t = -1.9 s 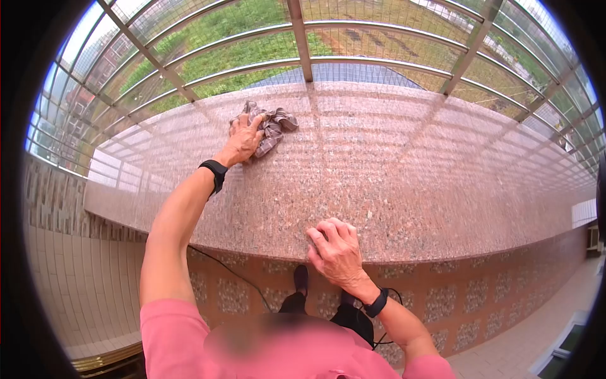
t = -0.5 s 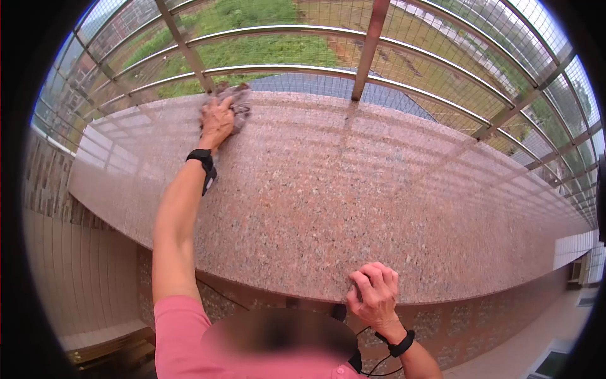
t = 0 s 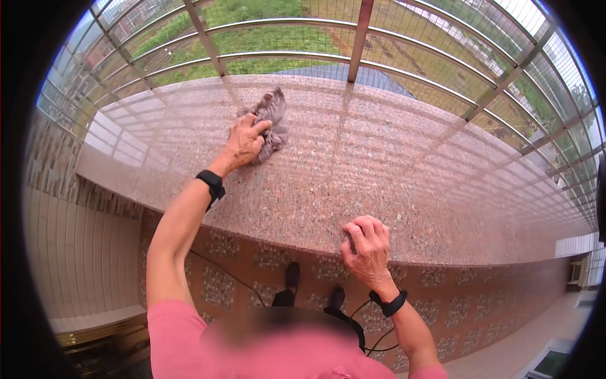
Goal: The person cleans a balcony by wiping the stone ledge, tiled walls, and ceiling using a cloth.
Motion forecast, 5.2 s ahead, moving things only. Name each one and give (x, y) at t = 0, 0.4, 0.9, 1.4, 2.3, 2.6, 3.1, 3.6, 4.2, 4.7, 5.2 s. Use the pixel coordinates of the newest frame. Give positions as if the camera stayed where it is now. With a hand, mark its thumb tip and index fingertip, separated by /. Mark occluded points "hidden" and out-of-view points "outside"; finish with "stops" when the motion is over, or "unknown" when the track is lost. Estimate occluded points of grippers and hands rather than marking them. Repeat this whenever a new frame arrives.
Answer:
purple-gray striped cloth: (268, 126) (282, 175) (270, 166) (225, 112) (220, 164) (258, 201) (284, 219) (197, 198) (164, 190) (219, 203) (289, 217)
left hand: (258, 136)/(269, 122) (277, 196)/(284, 179) (251, 184)/(260, 165) (217, 119)/(219, 104) (221, 179)/(220, 161) (262, 219)/(262, 197) (275, 242)/(280, 227) (186, 222)/(183, 202) (160, 215)/(154, 191) (224, 231)/(220, 202) (295, 246)/(303, 218)

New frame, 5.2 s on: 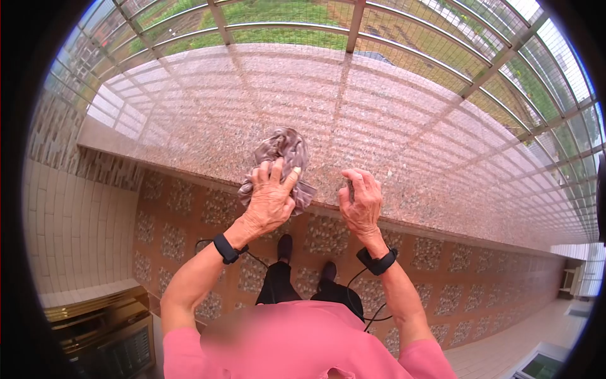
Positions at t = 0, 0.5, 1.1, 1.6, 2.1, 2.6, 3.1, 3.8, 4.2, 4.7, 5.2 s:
purple-gray striped cloth: (281, 166) (288, 135) (280, 78) (373, 109) (426, 159) (432, 178) (377, 183) (251, 167) (252, 167) (241, 163) (161, 145)
left hand: (285, 195)/(295, 166) (277, 152)/(293, 131) (283, 81)/(288, 65) (381, 127)/(392, 110) (428, 180)/(442, 168) (426, 205)/(443, 195) (362, 223)/(385, 212) (243, 204)/(250, 180) (245, 205)/(251, 177) (233, 196)/(237, 177) (155, 170)/(158, 154)
right hand: (345, 186)/(346, 170) (346, 188)/(348, 174) (348, 190)/(352, 175) (419, 193)/(422, 181) (463, 189)/(463, 183) (458, 188)/(462, 178) (388, 196)/(389, 182) (260, 177)/(262, 161) (257, 174)/(258, 159) (250, 171)/(249, 155) (163, 152)/(166, 138)

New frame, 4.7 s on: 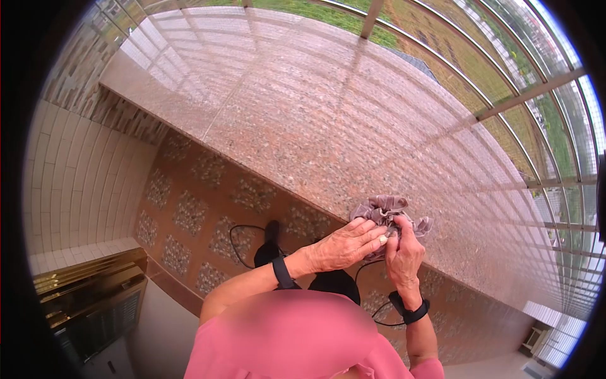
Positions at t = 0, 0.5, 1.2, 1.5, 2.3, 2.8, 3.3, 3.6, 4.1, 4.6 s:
purple-gray striped cloth: (385, 218) (265, 148) (196, 108) (219, 117) (291, 53) (313, 36) (340, 57) (343, 49) (261, 20) (245, 26)
left hand: (364, 248)/(381, 235) (247, 179)/(260, 161) (187, 135)/(192, 108) (206, 145)/(216, 116) (286, 54)/(299, 37) (311, 35)/(324, 23) (333, 58)/(350, 45) (345, 47)/(357, 36) (250, 22)/(253, 10) (244, 26)/(248, 14)
right hand: (393, 231)/(398, 214) (270, 160)/(277, 142) (199, 106)/(202, 93) (251, 149)/(251, 130) (287, 168)/(286, 149) (289, 166)/(290, 150) (290, 165)/(291, 150) (289, 166)/(289, 151) (291, 168)/(287, 153) (290, 167)/(285, 155)

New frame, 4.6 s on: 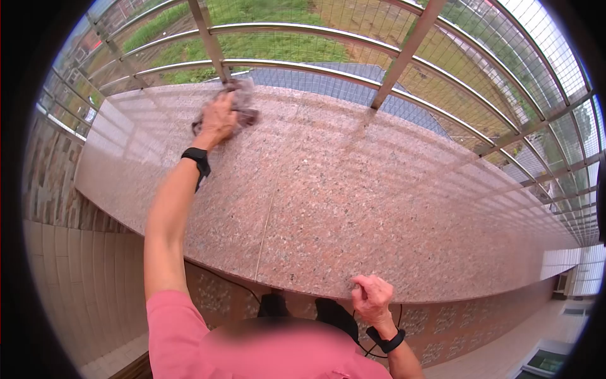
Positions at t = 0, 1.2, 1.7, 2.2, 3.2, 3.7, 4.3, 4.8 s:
purple-gray striped cloth: (233, 109) (228, 136) (206, 131) (216, 235) (140, 215) (210, 253) (282, 278) (314, 262)
left hand: (233, 110)/(232, 91) (216, 134)/(217, 112) (198, 142)/(195, 120) (221, 260)/(214, 234) (141, 226)/(127, 223) (218, 269)/(197, 259) (293, 306)/(264, 286) (287, 286)/(273, 262)
right hand: (359, 282)/(356, 278) (359, 282)/(354, 277) (359, 284)/(355, 278) (357, 284)/(352, 279) (358, 281)/(353, 276) (356, 283)/(354, 279) (354, 289)/(352, 284) (360, 283)/(364, 267)

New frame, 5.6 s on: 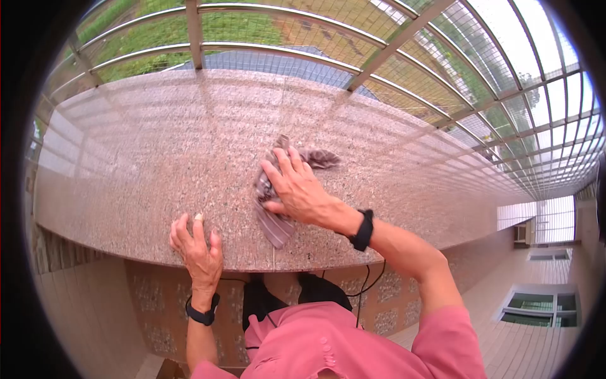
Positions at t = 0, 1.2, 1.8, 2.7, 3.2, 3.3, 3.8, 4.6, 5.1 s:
purple-gray striped cloth: (285, 186) (371, 136) (240, 228) (442, 229) (408, 218) (385, 208) (325, 166) (173, 90) (128, 92)
left hand: (212, 233)/(198, 215) (212, 230)/(200, 213) (201, 230)/(192, 213) (192, 217)/(183, 204) (212, 228)/(203, 213) (215, 231)/(209, 215) (134, 232)/(123, 212) (105, 218)/(93, 203) (105, 218)/(93, 203)
right hand: (268, 204)/(267, 159) (355, 151)/(377, 134) (238, 268)/(243, 251) (442, 230)/(447, 226) (389, 220)/(408, 215) (367, 214)/(389, 204) (306, 170)/(327, 149) (161, 98)/(169, 81) (116, 101)/(123, 85)

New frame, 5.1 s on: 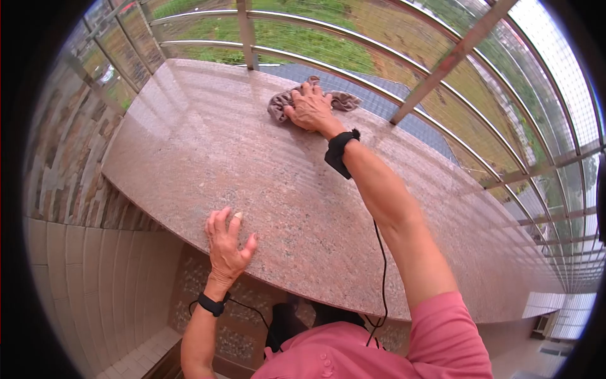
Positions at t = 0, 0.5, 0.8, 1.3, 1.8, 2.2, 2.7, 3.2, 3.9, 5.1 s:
purple-gray striped cloth: (303, 102) (255, 87) (275, 91) (372, 145) (301, 158) (240, 102) (224, 117) (278, 218) (298, 106) (346, 160)
left hand: (251, 234)/(238, 214) (241, 234)/(233, 215) (238, 233)/(232, 215) (240, 235)/(233, 215) (208, 216)/(200, 198) (211, 213)/(201, 193) (204, 210)/(198, 192) (201, 208)/(197, 190) stops
right hand: (287, 106)/(296, 90) (239, 92)/(244, 78) (271, 96)/(276, 82) (371, 155)/(374, 135) (295, 173)/(293, 142) (226, 117)/(231, 90) (218, 136)/(218, 112) (288, 248)/(271, 213) (284, 110)/(299, 86) (356, 148)/(351, 130)

